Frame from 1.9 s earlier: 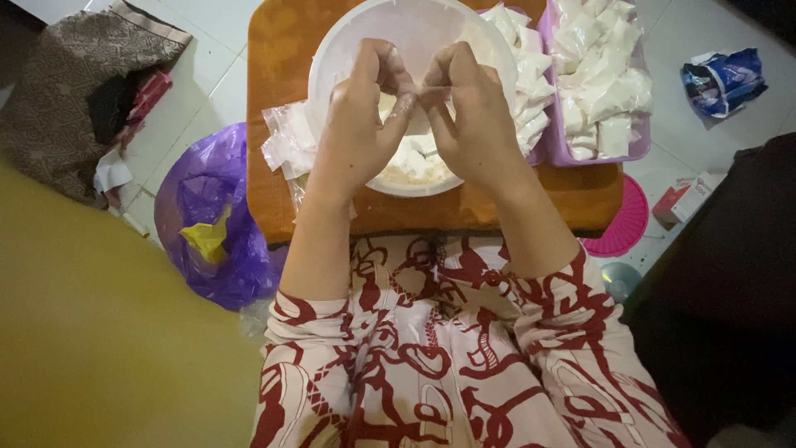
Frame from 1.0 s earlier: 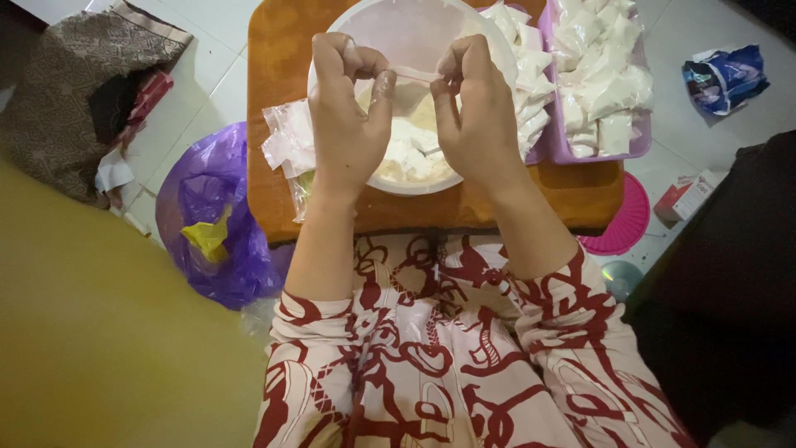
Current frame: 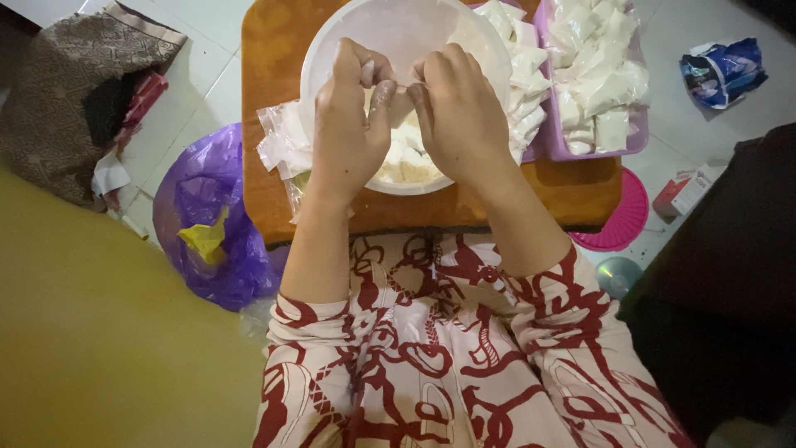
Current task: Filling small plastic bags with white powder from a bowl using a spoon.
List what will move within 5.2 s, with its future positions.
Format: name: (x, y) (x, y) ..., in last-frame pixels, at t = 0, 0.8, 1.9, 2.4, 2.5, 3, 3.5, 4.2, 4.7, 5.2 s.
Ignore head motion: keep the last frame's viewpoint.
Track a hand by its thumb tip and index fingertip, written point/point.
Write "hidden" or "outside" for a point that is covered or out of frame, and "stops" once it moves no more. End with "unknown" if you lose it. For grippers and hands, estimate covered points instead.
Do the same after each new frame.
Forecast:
small plastic bag of white powder: (400, 100) (400, 83) (628, 58) (548, 89) (534, 88) hidden hidden hidden hidden hidden
left hand: (382, 88)/(375, 75) (408, 78)/(371, 51) (401, 98)/(380, 43) (394, 93)/(380, 51) (395, 92)/(379, 52) (399, 90)/(384, 50) (393, 93)/(369, 56) (222, 140)/(209, 134) (256, 151)/(234, 150) (255, 160)/(250, 159)
right hand: (415, 86)/(420, 75) (424, 73)/(430, 75) (680, 51)/(677, 45) (577, 76)/(578, 64) (546, 87)/(552, 63) (496, 125)/(526, 80) (406, 90)/(414, 62) (411, 116)/(411, 93) (409, 117)/(410, 100) (404, 116)/(404, 100)

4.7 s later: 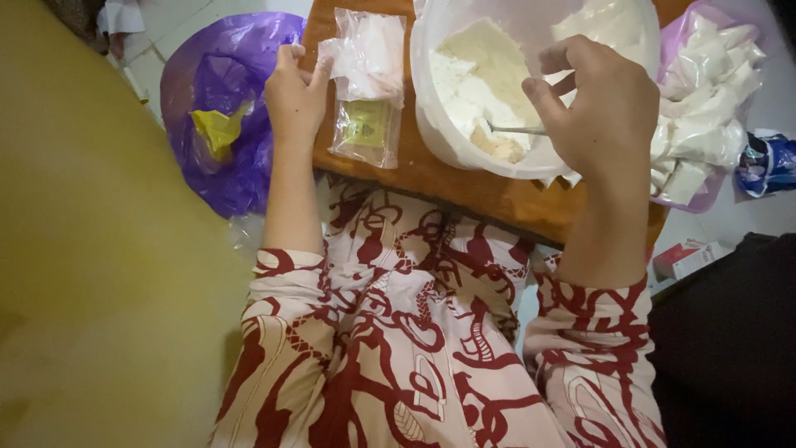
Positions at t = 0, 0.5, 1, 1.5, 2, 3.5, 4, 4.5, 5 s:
small clear zip bag: (363, 60) (356, 61) outside outside outside outside outside outside outside
left hand: (327, 62)/(302, 51) (320, 71)/(314, 69) outside outside outside outside outside outside (621, 48)/outside
right hand: (535, 85)/(546, 66) (530, 83)/(538, 64) (543, 65)/(558, 42) (650, 17)/outside (644, 19)/outside (647, 26)/outside outside/(663, 14) outside/(687, 1) outside/(636, 8)

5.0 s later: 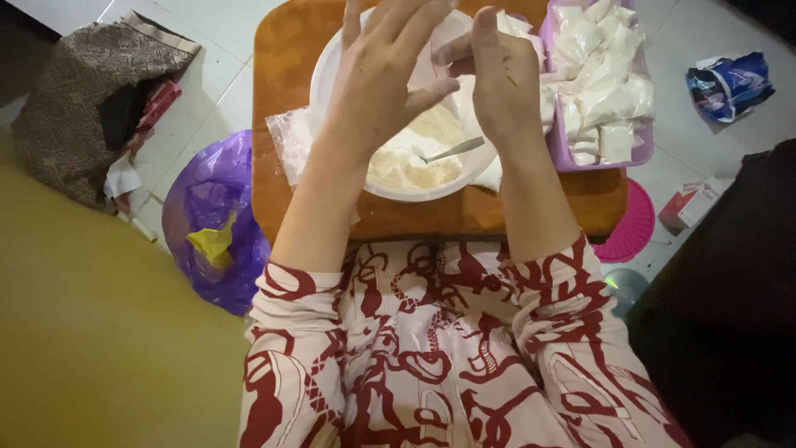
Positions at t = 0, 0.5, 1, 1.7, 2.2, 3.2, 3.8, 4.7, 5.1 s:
small clear zip bag: (435, 52) (426, 57) (425, 54) (416, 42) (381, 98) (373, 59) (373, 61) (402, 84) (402, 85)
metal spoon: (454, 149) (454, 149) (454, 149) (454, 149) (454, 149) (404, 126) (394, 121) (518, 72) (525, 69)
left hand: (451, 86)/(451, 6) (446, 88)/(435, 1) (439, 83)/(430, 24) (424, 57)/(414, 6) (415, 104)/(383, 53) (397, 71)/(372, 28) (398, 73)/(377, 27) (420, 109)/(407, 48) (417, 113)/(405, 50)
right hand: (491, 18)/(441, 58) (499, 20)/(443, 55) (490, 25)/(439, 51) (507, 23)/(455, 17) (442, 120)/(441, 101) (430, 110)/(422, 107) (420, 83)/(416, 93) (598, 33)/(584, 37) (607, 30)/(594, 32)

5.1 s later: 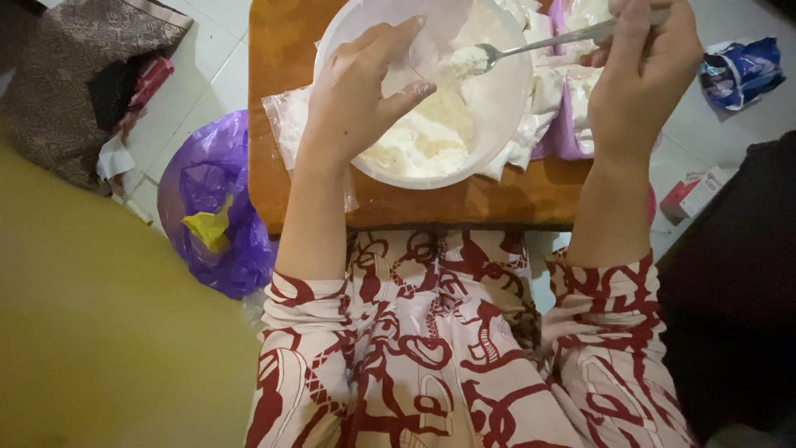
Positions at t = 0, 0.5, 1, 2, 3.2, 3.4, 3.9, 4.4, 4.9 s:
small clear zip bag: (412, 60) (416, 61) (415, 67) (365, 34) (405, 52) (406, 52) (417, 64) (404, 65) (369, 34)
metal spoon: (550, 42) (555, 40) (516, 34) (390, 92) (547, 46) (549, 45) (524, 26) (436, 64) (498, 15)
left hand: (426, 90)/(417, 21) (426, 92)/(417, 24) (427, 93)/(418, 26) (388, 32)/outside (426, 77)/(410, 12) (432, 80)/(412, 14) (427, 93)/(414, 25) (427, 81)/(415, 19) (393, 36)/outside
right hand: (633, 3)/(617, 5) outside/(632, 3) outside (409, 66)/(411, 75) outside/(637, 1) outside/(640, 2) outside (475, 51)/(470, 46) (579, 6)/(570, 17)

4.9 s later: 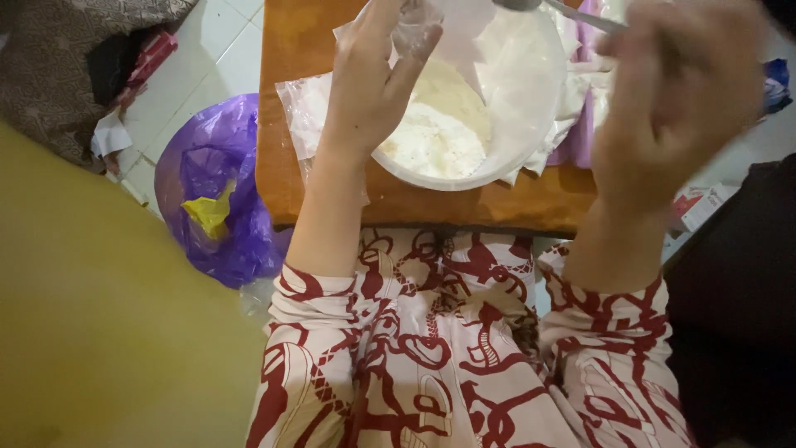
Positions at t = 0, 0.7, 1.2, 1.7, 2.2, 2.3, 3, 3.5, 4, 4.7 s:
small clear zip bag: (413, 25) (409, 25) (412, 27) (420, 35) (431, 38) (433, 39) (441, 42) (447, 47) (437, 47) (406, 16)
metal spoon: (575, 15) (435, 112) (451, 83) (573, 50) (584, 46) (588, 44) (595, 42) (584, 15) (514, 45) (428, 103)
left hand: (438, 29)/outside (434, 33)/outside (439, 31)/outside (445, 40)/outside (452, 54)/outside (453, 58)/outside (463, 68)/outside (459, 79)/outside (461, 65)/outside (425, 29)/outside
right hand: (635, 15)/(628, 25) (443, 77)/(449, 96) (484, 17)/(470, 39) (666, 2)/(644, 14) (684, 8)/(660, 16) (690, 10)/(666, 15) (702, 3)/(680, 13) outside (578, 45)/(566, 50) (440, 82)/(432, 78)

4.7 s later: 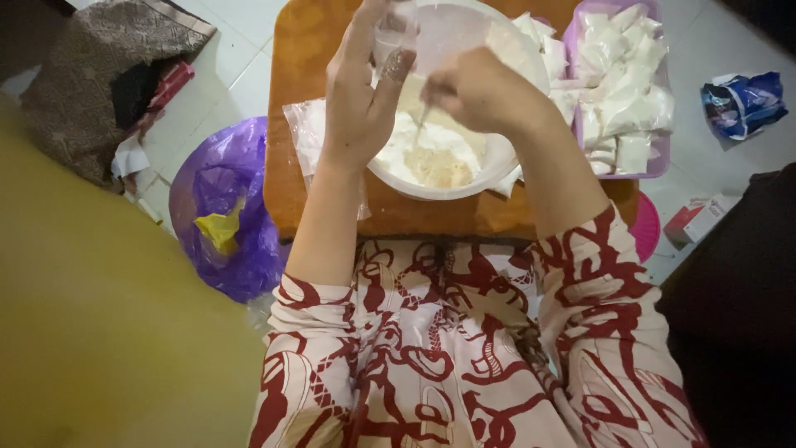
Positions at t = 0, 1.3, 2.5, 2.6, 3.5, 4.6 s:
small clear zip bag: (394, 40) (406, 49) (422, 61) (424, 62) (411, 48) (397, 45)
metal spoon: (423, 118) (531, 47) (584, 47) (586, 35) (491, 30) (443, 97)
left hand: (413, 51)/outside (430, 68)/outside (443, 90)/(432, 17) (447, 91)/(436, 19) (435, 64)/(416, 9) (431, 64)/(402, 4)
right hand: (434, 98)/(426, 95) outside (687, 6)/(670, 4) outside (601, 66)/(598, 51) (453, 43)/(444, 45)

